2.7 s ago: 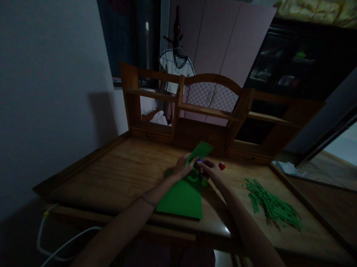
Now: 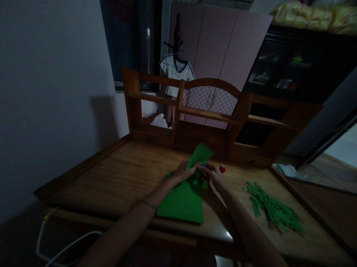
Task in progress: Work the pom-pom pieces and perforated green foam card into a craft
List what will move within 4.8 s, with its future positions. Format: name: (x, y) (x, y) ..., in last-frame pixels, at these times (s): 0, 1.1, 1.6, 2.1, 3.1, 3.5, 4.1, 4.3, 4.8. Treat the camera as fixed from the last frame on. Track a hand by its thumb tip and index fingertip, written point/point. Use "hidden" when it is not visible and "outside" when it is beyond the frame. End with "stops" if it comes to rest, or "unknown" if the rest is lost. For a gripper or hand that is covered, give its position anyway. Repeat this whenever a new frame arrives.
perforated green card: (199, 156) hidden hidden hidden (191, 152) (192, 151) (189, 149) (187, 149) (183, 149)
small purple craft punch: (201, 166) (205, 164) (209, 163) (216, 163) (207, 166) (213, 164) (207, 160) (198, 168) (194, 168)
right hand: (201, 167)/(200, 167) (209, 160)/(205, 165) (214, 157)/(206, 164) (219, 157)/(213, 166) (206, 164)/(206, 170) (215, 158)/(211, 169) (206, 162)/(204, 162) (195, 172)/(199, 168) (192, 174)/(193, 170)

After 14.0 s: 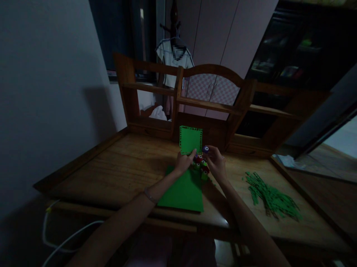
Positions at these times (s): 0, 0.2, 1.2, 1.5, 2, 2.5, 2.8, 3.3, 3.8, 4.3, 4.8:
perforated green card: (191, 140) (190, 140) (192, 140) (194, 140) (196, 142) (199, 144) stops
left hand: (196, 151)/(193, 161) (196, 150)/(193, 161) (196, 150)/(194, 161) (196, 150)/(197, 153) (197, 151)/(199, 152) (198, 151)/(199, 151) (198, 151)/(199, 154) (198, 151)/(200, 152) (199, 152)/(199, 153) stops
right hand: (206, 155)/(208, 148) (206, 155)/(209, 148) (203, 157)/(205, 147) (202, 157)/(203, 150) (203, 156)/(203, 152) (203, 157)/(203, 152) (204, 156)/(203, 152) (203, 157)/(203, 153) (203, 157)/(202, 153) stops

